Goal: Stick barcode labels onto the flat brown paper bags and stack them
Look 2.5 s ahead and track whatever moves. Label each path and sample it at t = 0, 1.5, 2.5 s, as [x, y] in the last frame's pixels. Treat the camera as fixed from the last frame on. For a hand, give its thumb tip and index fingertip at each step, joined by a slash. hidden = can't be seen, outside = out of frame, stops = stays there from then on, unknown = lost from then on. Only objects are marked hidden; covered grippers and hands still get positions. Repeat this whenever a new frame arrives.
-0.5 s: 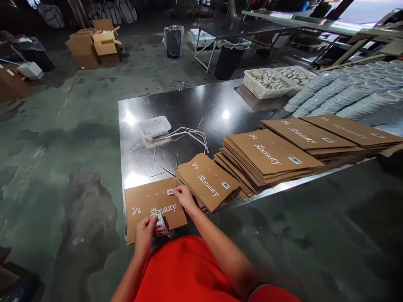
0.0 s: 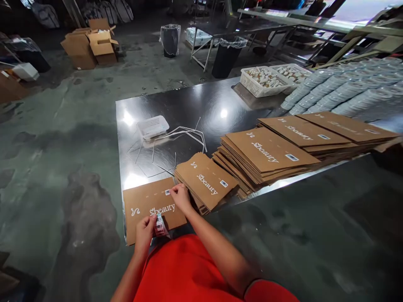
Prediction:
strip of barcode labels: [161, 226] [154, 231] [164, 222]
flat brown paper bag: [153, 209] hidden [207, 179]
small barcode label: [167, 192] hidden [224, 183]
left hand: [157, 215]/[155, 226] [145, 216]/[147, 218] [163, 218]/[161, 227]

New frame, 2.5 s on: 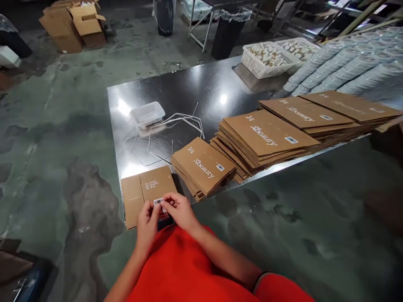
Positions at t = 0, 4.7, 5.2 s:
small barcode label: [158, 202] [220, 167] [220, 167]

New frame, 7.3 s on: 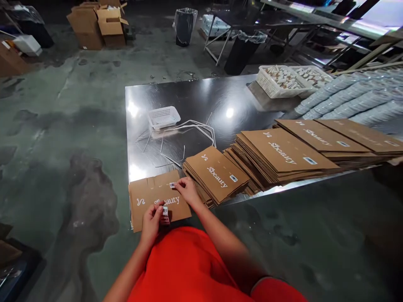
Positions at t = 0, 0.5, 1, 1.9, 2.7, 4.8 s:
strip of barcode labels: [164, 215] [163, 215] [164, 216] [156, 221] [170, 212] [164, 214]
flat brown paper bag: [159, 199] [159, 199] [159, 199] [167, 196] [219, 173] [219, 173]
small barcode label: [173, 185] [173, 185] [173, 184] [186, 180] [238, 179] [238, 179]
small barcode label: hidden hidden hidden hidden [169, 208] [174, 185]
left hand: [163, 206]/[163, 211] [162, 204]/[162, 210] [162, 205]/[161, 212] [144, 205]/[145, 212] [168, 211]/[168, 210] [163, 205]/[161, 214]
right hand: [176, 184]/[177, 187] [176, 182]/[177, 186] [173, 184]/[180, 179] [191, 187]/[193, 180] [169, 214]/[169, 207] [178, 182]/[181, 179]

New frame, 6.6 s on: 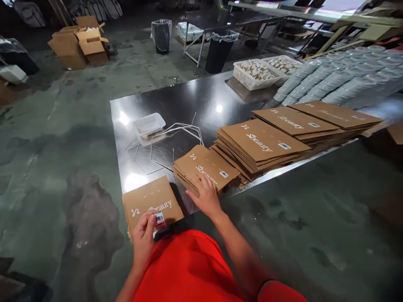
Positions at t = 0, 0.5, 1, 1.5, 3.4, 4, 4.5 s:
strip of barcode labels: [159, 221] [158, 219] [160, 218] [158, 221] [151, 222] [163, 214] [160, 216]
flat brown paper bag: [152, 206] [152, 206] [152, 206] [152, 206] hidden [205, 169] [205, 169]
small barcode label: hidden [158, 216] [159, 214] [164, 190] hidden [224, 171] [224, 171]
left hand: [155, 215]/[159, 214] [160, 219]/[159, 220] [160, 218]/[162, 227] [156, 211]/[155, 223] [145, 212]/[147, 209] [163, 211]/[163, 216] [160, 214]/[160, 221]
right hand: [186, 192]/[188, 180] [160, 219]/[161, 212] [160, 216]/[162, 215] [166, 188]/[167, 191] unknown

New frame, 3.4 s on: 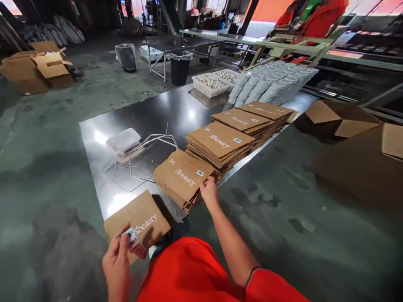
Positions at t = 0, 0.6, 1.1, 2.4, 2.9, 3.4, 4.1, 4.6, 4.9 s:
strip of barcode labels: [135, 242] [146, 230] [144, 233] [144, 239] hidden hidden [145, 236] [142, 236] [148, 238]
flat brown paper bag: [137, 224] [137, 224] [137, 224] [137, 224] [137, 224] [137, 225] [182, 173] stops
small barcode label: hidden [145, 225] [143, 230] [148, 204] [149, 203] [146, 204] [197, 170] stops
left hand: [127, 234]/[129, 229] [145, 227]/[147, 231] [142, 231]/[144, 238] [139, 228]/[143, 238] unknown

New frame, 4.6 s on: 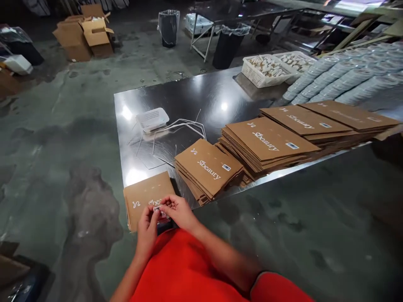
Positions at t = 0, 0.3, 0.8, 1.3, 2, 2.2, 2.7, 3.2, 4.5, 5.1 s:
strip of barcode labels: [159, 212] [163, 216] [158, 215] [157, 217] [138, 220] [132, 221] [158, 214] [159, 215] [159, 209] [161, 214]
flat brown paper bag: [150, 198] [150, 198] [150, 198] [150, 198] [151, 200] [151, 198] [210, 162] stops
small barcode label: [157, 208] [159, 206] [163, 185] [164, 185] [162, 184] [165, 181] [228, 164] [226, 169] stops
small barcode label: hidden hidden hidden hidden hidden hidden hidden hidden [156, 204] [164, 185]
right hand: [160, 207]/[161, 204] [161, 201]/[163, 202] [166, 184]/[167, 186] [166, 184]/[166, 181] [169, 193]/[170, 190] [172, 190]/[174, 183] [220, 176]/[235, 168] [215, 181]/[219, 173] [159, 200]/[163, 202] [167, 183]/[167, 186]

